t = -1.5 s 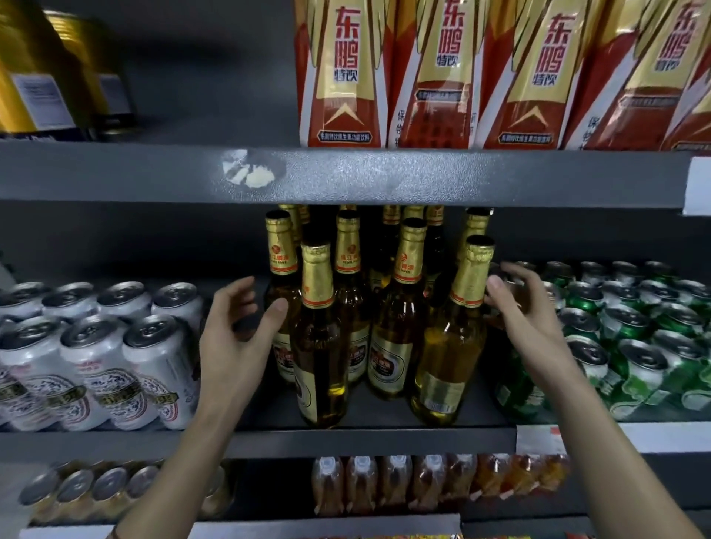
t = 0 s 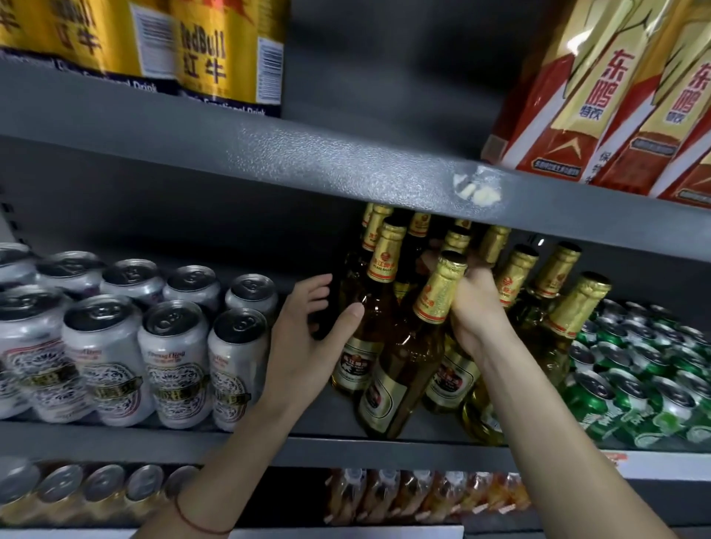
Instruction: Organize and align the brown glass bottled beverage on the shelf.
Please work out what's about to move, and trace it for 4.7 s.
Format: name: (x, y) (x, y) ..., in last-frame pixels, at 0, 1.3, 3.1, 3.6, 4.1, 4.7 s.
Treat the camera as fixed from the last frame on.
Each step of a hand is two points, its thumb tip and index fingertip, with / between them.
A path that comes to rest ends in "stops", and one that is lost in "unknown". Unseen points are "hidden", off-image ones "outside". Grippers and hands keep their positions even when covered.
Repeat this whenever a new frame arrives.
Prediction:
brown glass beer bottle: (409, 356) (409, 356) (409, 356) (409, 356) (409, 356) (424, 365)
brown glass beer bottle: (450, 247) (435, 241) (445, 300) stops
brown glass beer bottle: (535, 302) (535, 302) hidden (518, 279) (526, 294) (526, 294)
left hand: (356, 309)/(332, 273) (383, 309)/(353, 275) (404, 292)/(360, 266) (386, 294)/(359, 271) (404, 300)/(372, 274) (483, 293)/(446, 275)
right hand: (424, 257)/(428, 242) (413, 223)/(427, 210) unknown

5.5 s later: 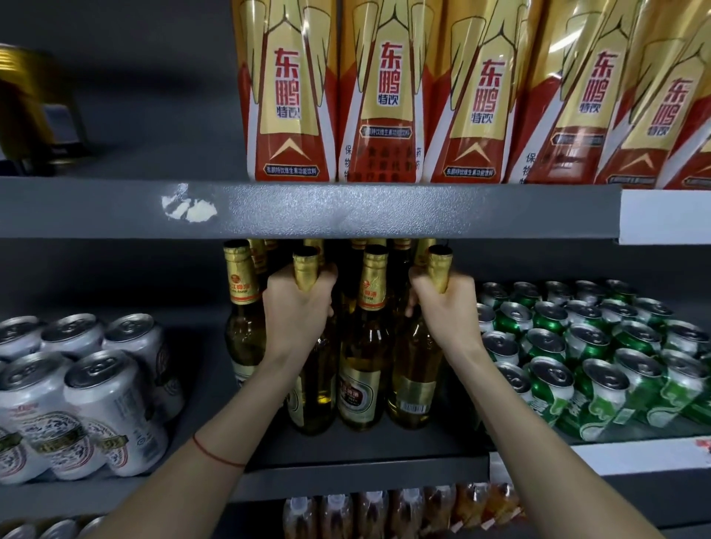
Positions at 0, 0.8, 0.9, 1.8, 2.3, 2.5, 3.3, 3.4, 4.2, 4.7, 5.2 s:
brown glass beer bottle: (314, 358) (317, 350) (318, 351) (317, 345) (316, 347) (316, 346) (315, 345) (314, 345) stops
brown glass beer bottle: (419, 350) (416, 340) (416, 338) (416, 340) (439, 344) (437, 346) (427, 348) (426, 347) (421, 343) stops
left hand: (325, 272)/(326, 303) (336, 263)/(329, 265) (338, 262)/(321, 254) (330, 295)/(320, 279) (328, 295)/(315, 278) (328, 294)/(317, 278) (322, 296)/(317, 278) (324, 294)/(313, 283) (330, 292)/(287, 274) (249, 284)/(224, 277) (243, 304)/(215, 290)
right hand: (413, 276)/(413, 308) (404, 265)/(407, 288) (404, 266)/(412, 283) (407, 283)/(425, 284) (439, 281)/(441, 274) (420, 284)/(439, 271) (426, 284)/(418, 271) (425, 287)/(418, 273) (439, 279)/(454, 257) (351, 269)/(372, 264) (347, 256)/(350, 278)

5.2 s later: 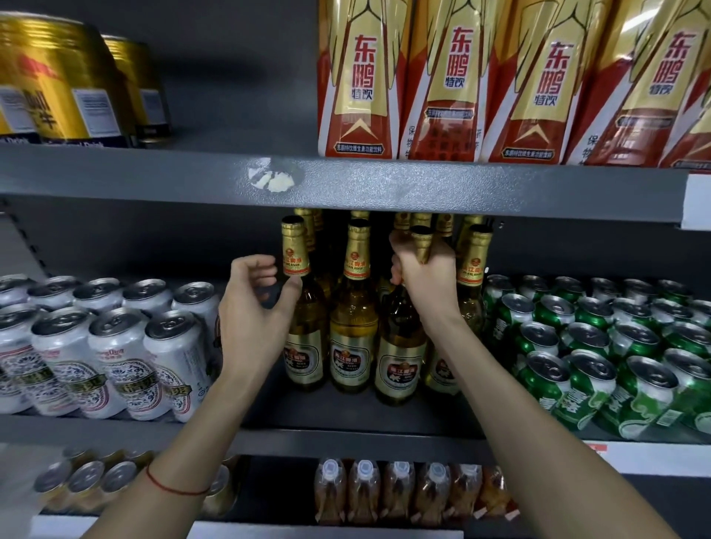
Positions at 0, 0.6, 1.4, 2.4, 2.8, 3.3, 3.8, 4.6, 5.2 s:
brown glass beer bottle: (464, 311) (464, 311) (457, 321) (453, 322) (454, 322) (455, 319) stops
left hand: (296, 276)/(273, 262) (282, 257)/(277, 253) (289, 296)/(319, 297) (289, 296)/(317, 301) (290, 296)/(321, 302) (316, 329)/(289, 297) (359, 371)/(272, 302) (357, 371)/(273, 306) (356, 370)/(281, 309)
right hand: (393, 237)/(396, 258) (469, 257)/(482, 235) (477, 297)/(444, 304) (461, 306)/(430, 317) (460, 306)/(430, 317) (428, 364)/(476, 316) (399, 370)/(481, 315) (400, 364)/(477, 317) (397, 372)/(466, 322)

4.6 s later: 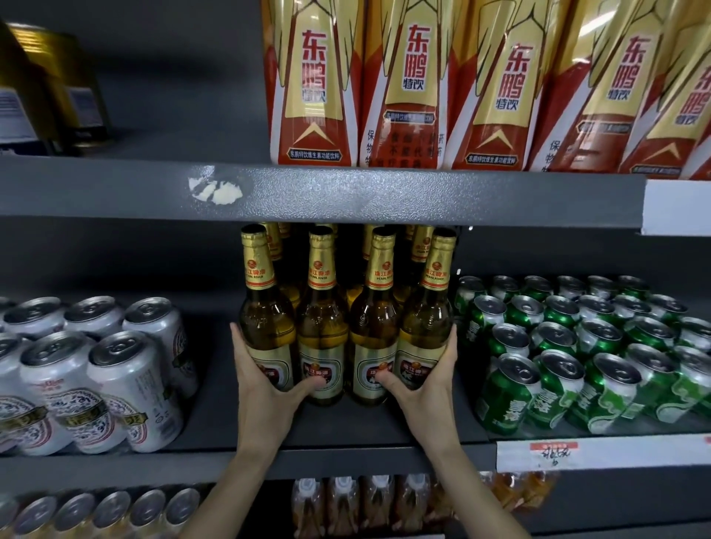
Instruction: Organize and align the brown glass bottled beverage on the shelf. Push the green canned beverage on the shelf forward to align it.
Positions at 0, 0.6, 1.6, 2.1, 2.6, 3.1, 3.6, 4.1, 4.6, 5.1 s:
left hand: (329, 385)/(238, 320) (329, 383)/(248, 322) (319, 381)/(276, 344) (550, 372)/(502, 324) (570, 339)/(513, 314) (532, 339)/(494, 322) (519, 339)/(479, 325) (531, 338)/(504, 328) (527, 337)/(514, 326) (539, 335)/(508, 324)
right hand: (373, 375)/(450, 322) (371, 383)/(439, 327) (412, 384)/(475, 317) (671, 370)/outside outside outside outside outside outside/(704, 318) outside/(693, 311)

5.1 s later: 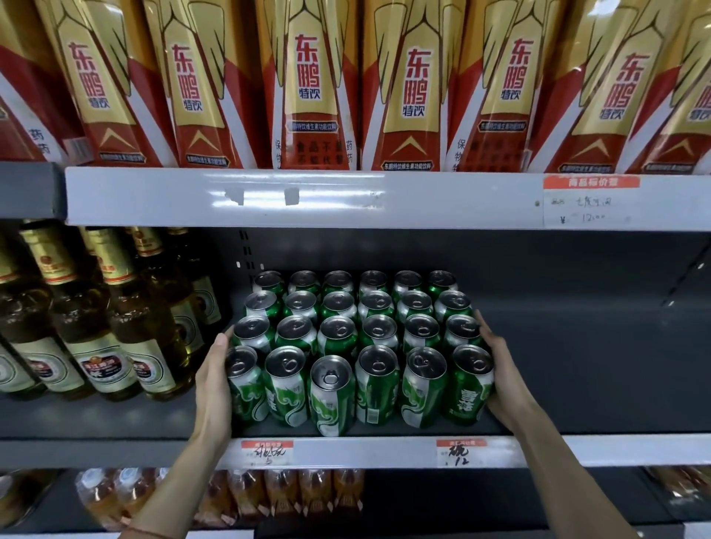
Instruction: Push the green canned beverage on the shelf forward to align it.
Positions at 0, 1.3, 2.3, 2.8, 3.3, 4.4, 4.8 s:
left hand: (221, 331)/(241, 320) (296, 394)/(195, 345) (320, 404)/(223, 348) (271, 402)/(218, 336) (265, 400)/(256, 347) (247, 392)/(194, 332) (230, 422)/(172, 351)
right hand: (477, 326)/(468, 308) (447, 406)/(514, 338) (418, 402)/(489, 343) (440, 404)/(501, 336) (448, 390)/(471, 330) (469, 392)/(505, 335) (483, 431)/(525, 351)

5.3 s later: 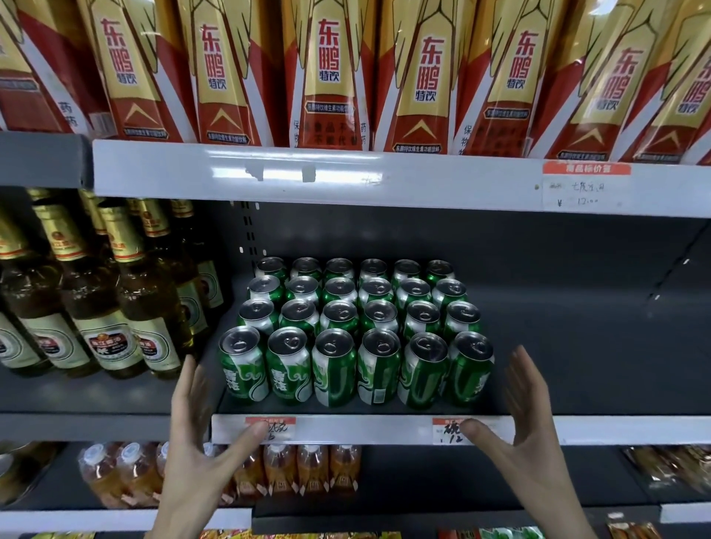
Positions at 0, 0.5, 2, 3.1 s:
left hand: (269, 430)/(200, 349) (273, 417)/(217, 359) (335, 392)/(310, 385) (218, 315)/(240, 307)
right hand: (457, 430)/(510, 346) (452, 438)/(492, 358) (388, 387)/(411, 401) (496, 322)/(473, 308)

